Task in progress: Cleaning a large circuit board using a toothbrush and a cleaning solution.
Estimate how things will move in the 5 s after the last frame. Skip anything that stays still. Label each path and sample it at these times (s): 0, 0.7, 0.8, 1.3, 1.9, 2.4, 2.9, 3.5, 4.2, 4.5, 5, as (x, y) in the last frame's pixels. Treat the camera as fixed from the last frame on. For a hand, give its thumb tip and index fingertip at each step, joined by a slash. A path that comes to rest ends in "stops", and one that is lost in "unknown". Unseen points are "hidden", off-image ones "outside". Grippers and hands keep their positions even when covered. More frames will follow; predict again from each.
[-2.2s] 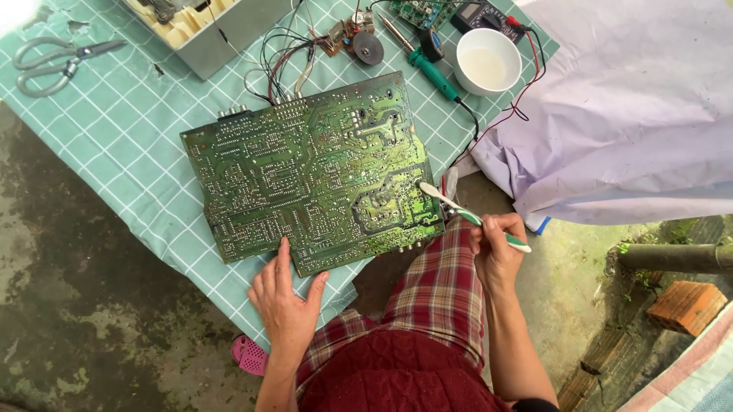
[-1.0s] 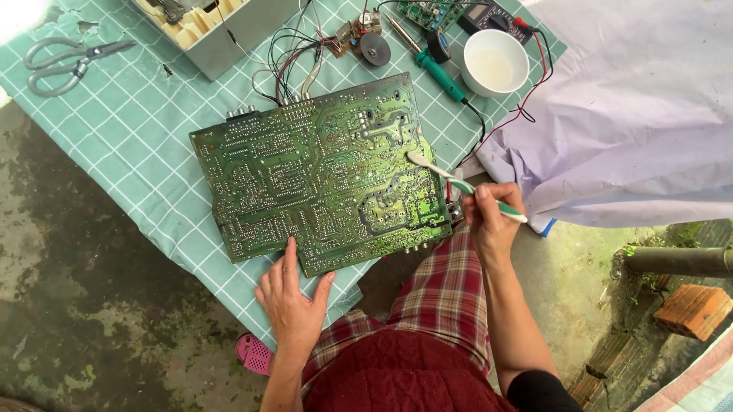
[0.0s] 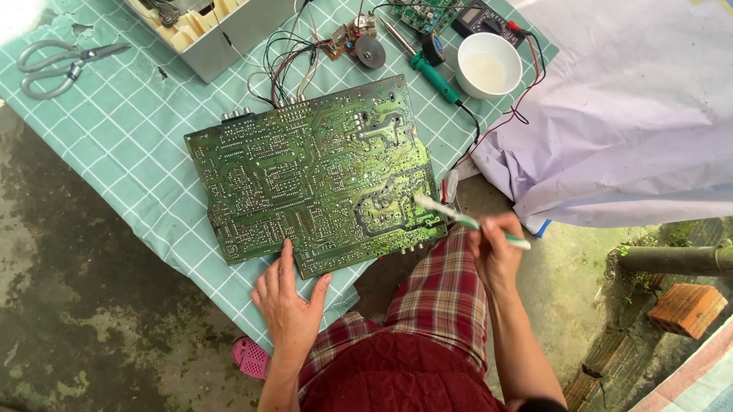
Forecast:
green and white toothbrush: (470, 222) (455, 255) (434, 262) (438, 262) (430, 263) (426, 266) (438, 259) (431, 265) (456, 208) (464, 225) (476, 237)
right hand: (487, 222)/(489, 225) (468, 258)/(472, 259) (451, 261)/(455, 264) (451, 262)/(455, 264) (440, 264)/(445, 265) (440, 268)/(444, 268) (449, 262)/(452, 263) (446, 266)/(449, 267) (470, 215)/(476, 221) (477, 226)/(482, 231) (491, 235)/(497, 238)

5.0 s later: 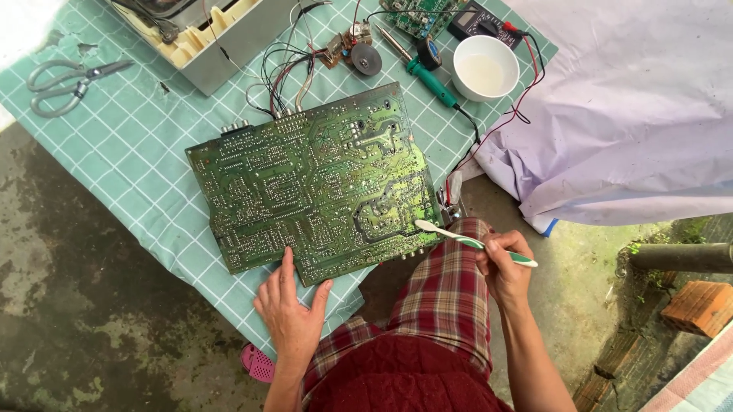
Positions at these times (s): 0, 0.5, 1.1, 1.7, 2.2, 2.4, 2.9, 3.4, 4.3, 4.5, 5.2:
green and white toothbrush: (475, 244) (457, 249) (448, 253) (523, 114) (516, 101) (530, 101) (496, 185) (459, 188) (456, 207) (448, 222) (439, 219)
right hand: (490, 242)/(496, 245) (470, 248)/(475, 251) (464, 253)/(469, 257) (533, 116)/(536, 115) (528, 94)/(529, 102) (553, 94)/(548, 102) (521, 181)/(521, 187) (476, 193)/(484, 194) (472, 212)/(479, 211) (465, 225)/(470, 223) (453, 226)/(459, 224)

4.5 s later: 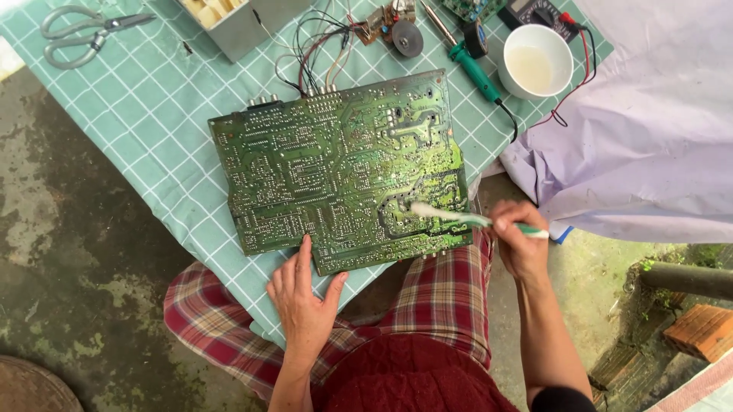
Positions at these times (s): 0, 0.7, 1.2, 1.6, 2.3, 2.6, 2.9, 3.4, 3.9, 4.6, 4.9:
green and white toothbrush: (478, 221) (466, 215) (456, 224) (460, 222) (555, 174) (585, 87) (599, 84) (600, 83) (518, 185) (444, 241) (450, 221)
right hand: (495, 226)/(502, 224) (480, 225)/(487, 223) (470, 234)/(478, 234) (472, 228)/(482, 228) (572, 182)/(584, 187) (601, 85)/(605, 101) (623, 77)/(623, 98) (638, 72)/(634, 95) (542, 176)/(551, 182) (457, 247)/(467, 247) (462, 233)/(473, 233)

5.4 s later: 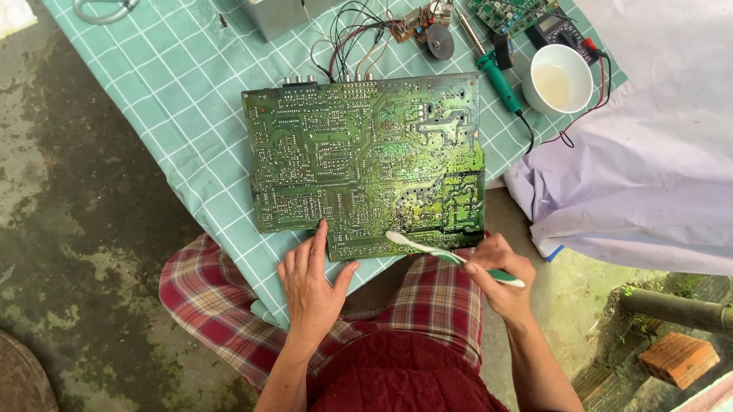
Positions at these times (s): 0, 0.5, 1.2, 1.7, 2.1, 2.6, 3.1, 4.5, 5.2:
green and white toothbrush: (455, 260) (464, 257) (466, 264) (453, 266) (488, 276) (487, 275) (472, 273) (460, 249) (421, 266)
right hand: (470, 267)/(479, 268) (480, 265)/(485, 269) (476, 278)/(478, 283) (468, 280)/(472, 282) (502, 283)/(507, 291) (501, 283)/(505, 289) (491, 282)/(497, 285) (462, 263)/(468, 276) (433, 278)/(437, 292)

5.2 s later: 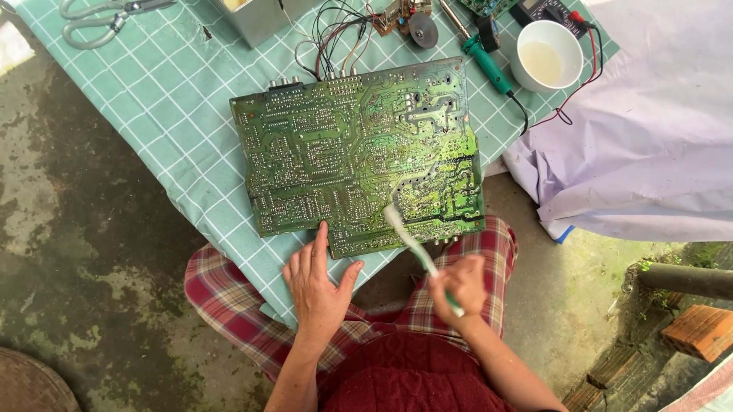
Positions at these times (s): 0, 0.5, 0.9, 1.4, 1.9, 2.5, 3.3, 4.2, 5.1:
green and white toothbrush: (425, 260) (411, 273) (438, 271) (434, 269) (419, 269) (404, 272) (387, 269) (411, 266) (507, 249)
left hand: (365, 264)/(322, 225) (364, 264)/(321, 225) (361, 261)/(322, 223) (362, 263)/(323, 222) (359, 262)/(322, 223) (337, 263)/(317, 224) (330, 270)/(313, 224) (340, 261)/(317, 224) (343, 252)/(316, 222)
right hand: (437, 270)/(442, 284) (427, 284)/(434, 293) (448, 285)/(450, 285) (446, 278)/(448, 278) (430, 278)/(433, 282) (419, 278)/(422, 286) (405, 279)/(410, 285) (427, 274)/(430, 278) (524, 256)/(526, 264)

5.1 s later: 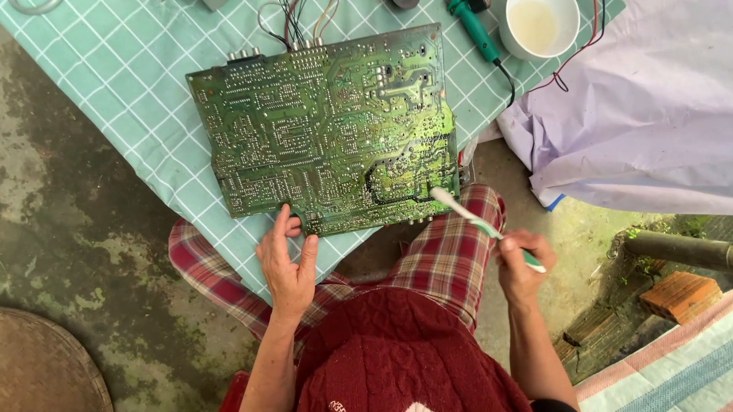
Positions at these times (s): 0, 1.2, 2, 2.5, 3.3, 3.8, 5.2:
green and white toothbrush: (489, 230) (536, 206) (591, 41) (600, 44) (465, 216) (491, 215) (562, 207)
left hand: (314, 236)/(286, 205) (315, 233)/(286, 203) (319, 237)/(290, 206) (320, 237)/(293, 208) (315, 234)/(290, 203) (315, 237)/(287, 205) (291, 221)/(250, 190)
right hand: (505, 238)/(507, 245) (555, 215)/(556, 222) (614, 33)/(610, 55) (630, 39)/(618, 46) (501, 205)/(504, 214) (517, 210)/(520, 215) (592, 218)/(592, 224)

